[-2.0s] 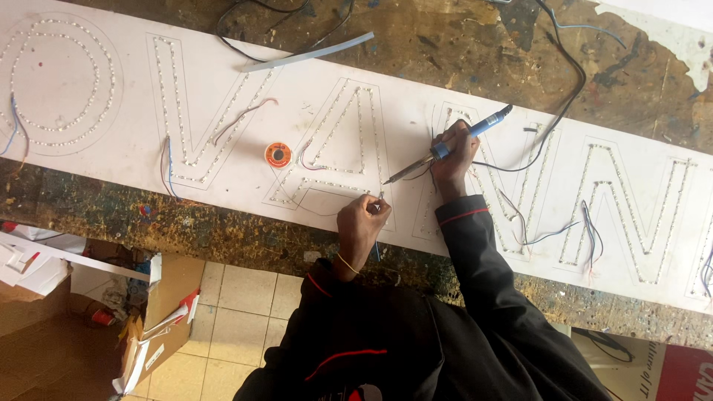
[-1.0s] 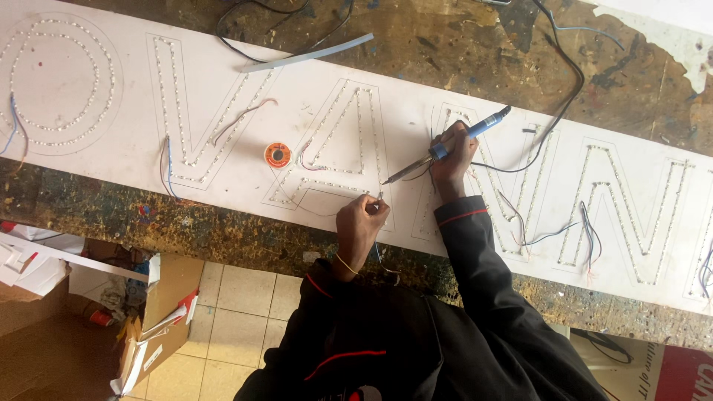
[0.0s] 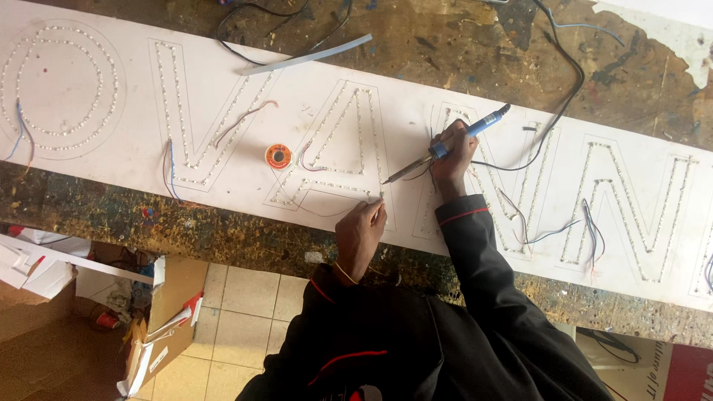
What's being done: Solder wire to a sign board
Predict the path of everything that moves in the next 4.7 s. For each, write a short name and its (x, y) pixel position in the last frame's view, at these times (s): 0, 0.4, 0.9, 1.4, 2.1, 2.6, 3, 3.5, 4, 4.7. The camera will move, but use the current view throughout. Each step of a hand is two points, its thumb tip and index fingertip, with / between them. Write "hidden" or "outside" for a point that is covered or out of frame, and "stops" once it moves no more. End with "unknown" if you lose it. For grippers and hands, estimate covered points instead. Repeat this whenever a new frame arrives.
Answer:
blue soldering iron: (446, 146) (446, 145) (445, 145) (445, 145) (474, 144) (482, 145) (475, 148) (467, 141) (481, 129) (480, 130)
short dark brown wire: (417, 176) (417, 176) (417, 176) (417, 176) (437, 162) (427, 171) (420, 177) (406, 161) (404, 132) (381, 159)
left hand: (382, 207)/(382, 202) (383, 206)/(384, 198) (384, 207)/(384, 203) (384, 202)/(383, 199) (425, 180)/(421, 165) (405, 186)/(405, 188) (392, 180)/(391, 177) (383, 168)/(385, 166) (395, 129)/(392, 122) (388, 130)/(377, 96)
right hand: (457, 121)/(446, 139) (457, 121)/(444, 139) (454, 122)/(443, 141) (454, 122)/(444, 139) (509, 128)/(483, 135) (517, 135)/(491, 138) (514, 137)/(487, 139) (498, 126)/(479, 132) (511, 131)/(493, 123) (510, 128)/(491, 121)

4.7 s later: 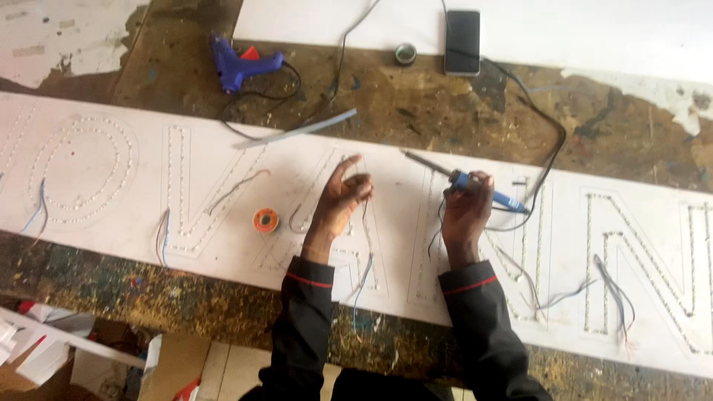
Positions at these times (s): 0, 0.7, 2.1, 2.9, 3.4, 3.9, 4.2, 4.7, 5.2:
blue soldering iron: (465, 182) (462, 188) (460, 187) (437, 192) (434, 192) (434, 193) (431, 194) stops
short dark brown wire: (367, 217) (372, 242) (363, 246) (378, 275) (379, 278) (379, 276) (387, 295) (392, 292) (384, 279)
left hand: (370, 187)/(359, 157) (387, 210)/(389, 208) (371, 208)/(369, 205) (377, 263)/(374, 267) (379, 262)/(376, 267) stops
right hand: (495, 177)/(475, 172) (482, 177)/(463, 184) (472, 167)/(460, 179) (440, 170)/(428, 186) (428, 171)/(422, 186) (428, 173)/(422, 188) (424, 176)/(420, 190) (420, 181)/(414, 194) (420, 183)/(414, 196)

